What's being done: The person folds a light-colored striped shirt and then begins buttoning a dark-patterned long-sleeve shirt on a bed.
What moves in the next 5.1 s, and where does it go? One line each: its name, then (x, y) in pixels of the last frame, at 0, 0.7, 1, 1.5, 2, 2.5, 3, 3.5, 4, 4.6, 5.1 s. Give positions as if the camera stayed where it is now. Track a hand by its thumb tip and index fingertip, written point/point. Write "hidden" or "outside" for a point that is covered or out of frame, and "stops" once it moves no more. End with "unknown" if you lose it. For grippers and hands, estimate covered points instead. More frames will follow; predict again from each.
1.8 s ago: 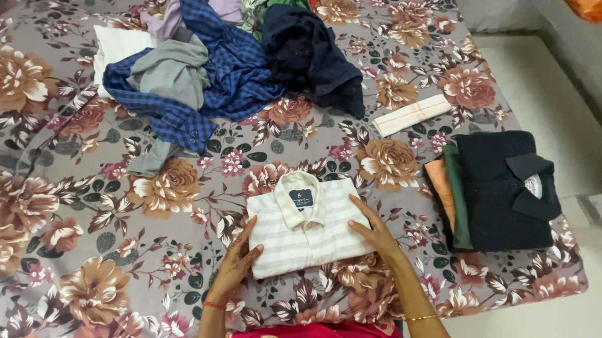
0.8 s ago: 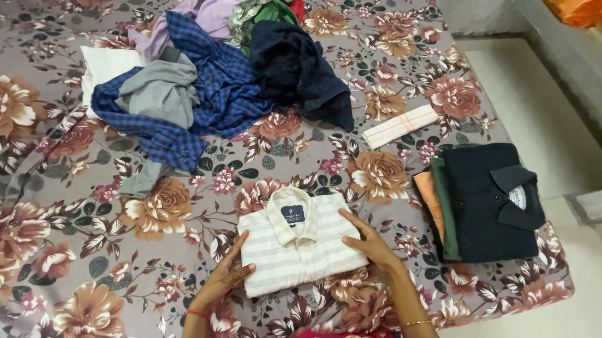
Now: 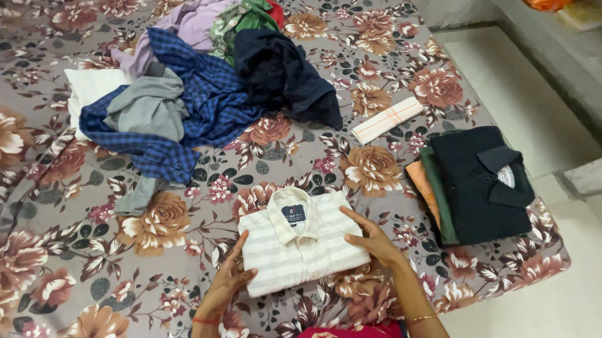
white striped shirt: (301, 243) (421, 183) (471, 180) (470, 184) (473, 178) (471, 179) (483, 187) stops
dark navy speckled long-sleeve shirt: (285, 77) (285, 77) (285, 77) (285, 77) (285, 77) (285, 77) (285, 77) (285, 77) (276, 77) (277, 97) (280, 150)
left hand: (257, 273)/(249, 233) (368, 156)/(394, 125) (433, 131)/(468, 117) (454, 129)/(480, 118) (484, 173)/(503, 150) (474, 177)/(486, 150) (374, 179)/(372, 151) (308, 163)/(298, 139) (291, 116)/(294, 88) (299, 150)/(285, 122) (287, 228)/(289, 216)
right hand: (345, 240)/(343, 210) (465, 232)/(492, 199) (492, 238)/(534, 214) (475, 233)/(514, 221) (486, 196)/(518, 185) (472, 194)/(501, 185) (374, 176)/(393, 151) (313, 156)/(322, 127) (306, 127)/(317, 105) (303, 148)/(309, 140) (315, 202)/(324, 193)

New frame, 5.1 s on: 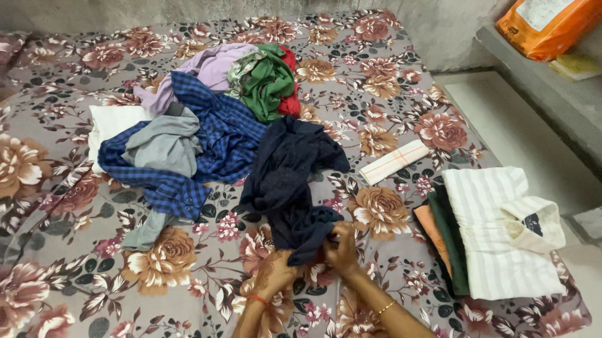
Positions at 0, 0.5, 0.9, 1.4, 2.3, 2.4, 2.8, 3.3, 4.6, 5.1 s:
dark navy speckled long-sleeve shirt: (292, 183) (290, 177) (287, 169) (296, 177) (304, 294) (302, 279) (309, 244) (295, 215) (296, 221) (299, 219)
left hand: (295, 262)/(298, 250) (287, 220)/(282, 204) (290, 196)/(279, 186) (270, 191)/(259, 184) (265, 262)/(259, 248) (256, 239)/(246, 223) (252, 186)/(244, 181) (263, 165)/(234, 140) (269, 266)/(243, 242) (233, 259)/(233, 240)
right hand: (325, 236)/(334, 228) (315, 209)/(309, 182) (312, 175)/(303, 160) (313, 186)/(311, 173) (353, 241)/(349, 232) (352, 222)/(351, 216) (363, 184)/(359, 173) (329, 156)/(337, 133) (337, 250)/(358, 230) (372, 228)/(373, 218)

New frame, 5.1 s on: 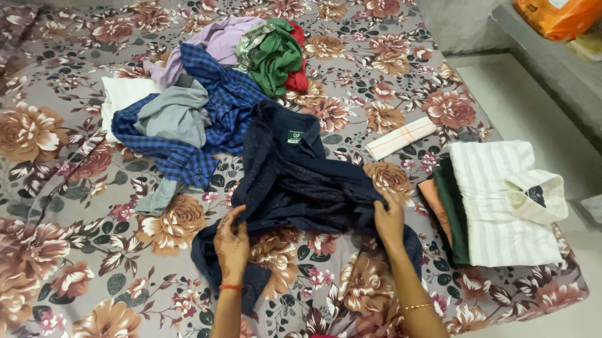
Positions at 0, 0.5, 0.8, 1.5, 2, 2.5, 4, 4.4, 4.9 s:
dark navy speckled long-sleeve shirt: (306, 190) (297, 187) (286, 192) (289, 201) (270, 209) (256, 202) (298, 227) (298, 227) (310, 213)
left hand: (243, 224)/(243, 207) (176, 166)/(177, 152) (187, 170)/(158, 144) (237, 211)/(228, 185) (167, 224)/(151, 209) (108, 259)/(106, 245) (295, 310)/(290, 304) (315, 192)/(319, 191) (311, 130)/(305, 132)
right hand: (377, 200)/(377, 190) (386, 194)/(378, 186) (348, 196)/(342, 184) (229, 295)/(232, 252) (285, 258)/(276, 232) (403, 213)/(405, 193) (399, 261)/(400, 260) (385, 179)/(380, 194) (396, 167)/(393, 178)

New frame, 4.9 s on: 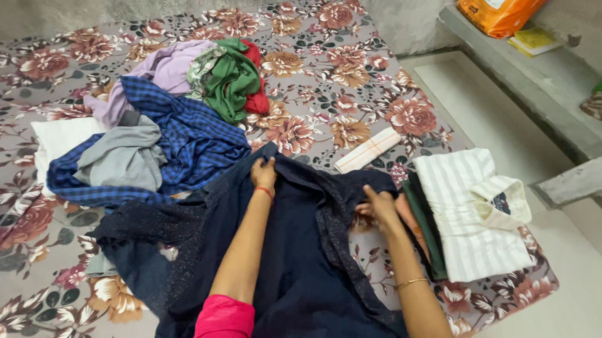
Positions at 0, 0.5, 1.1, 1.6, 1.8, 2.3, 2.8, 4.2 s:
dark navy speckled long-sleeve shirt: (282, 246) (269, 245) (266, 236) (257, 208) (261, 201) (259, 213) (251, 214) (259, 202)
left hand: (275, 154)/(270, 156) (232, 177)/(223, 170) (231, 183)/(221, 174) (200, 135)/(190, 126) (215, 137)/(211, 119) (215, 151)/(211, 137) (197, 144)/(197, 137) (234, 151)/(231, 148)
right hand: (367, 186)/(366, 196) (340, 201)/(347, 191) (259, 154)/(265, 132) (283, 106)/(279, 104) (279, 104)/(274, 99) (283, 151)/(273, 142) (256, 147)/(259, 141) (274, 134)/(270, 129)

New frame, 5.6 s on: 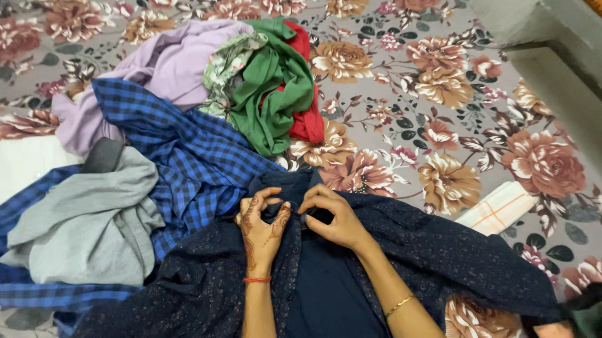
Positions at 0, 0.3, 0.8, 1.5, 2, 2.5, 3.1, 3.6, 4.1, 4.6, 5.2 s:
dark navy speckled long-sleeve shirt: (315, 272) (311, 270) (305, 272) (306, 271) (305, 272) (304, 273) (299, 269) (306, 270) (306, 269) (307, 271) (306, 278)
left hand: (289, 205)/(279, 192) (289, 206)/(278, 193) (286, 206)/(274, 193) (299, 221)/(284, 204) (294, 219)/(286, 208) (293, 218)/(284, 198) (284, 211)/(270, 190) (291, 252)/(281, 249) (294, 252)/(285, 244) (297, 255)/(290, 251) (293, 257)/(285, 255)
right hand: (307, 220)/(304, 212) (307, 213)/(306, 205) (298, 219)/(298, 208) (296, 215)/(296, 204) (301, 216)/(296, 207) (300, 214)/(298, 201) (301, 213)/(301, 192) (336, 243)/(344, 236) (335, 236)/(339, 228) (338, 237)/(339, 230) (332, 245)/(333, 241)

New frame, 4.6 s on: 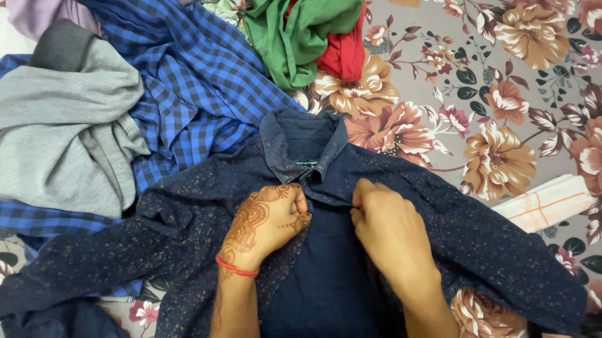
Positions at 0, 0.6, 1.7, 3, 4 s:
dark navy speckled long-sleeve shirt: (312, 239) (309, 247) (306, 251) (304, 259) (305, 260)
left hand: (305, 217)/(297, 211) (300, 220)/(291, 215) (308, 232)/(305, 222) (311, 238)/(307, 229) (309, 235)/(309, 227)
right hand: (358, 211)/(362, 203) (349, 219)/(351, 214) (332, 226)/(330, 222) (318, 234)/(320, 232) (324, 232)/(318, 231)

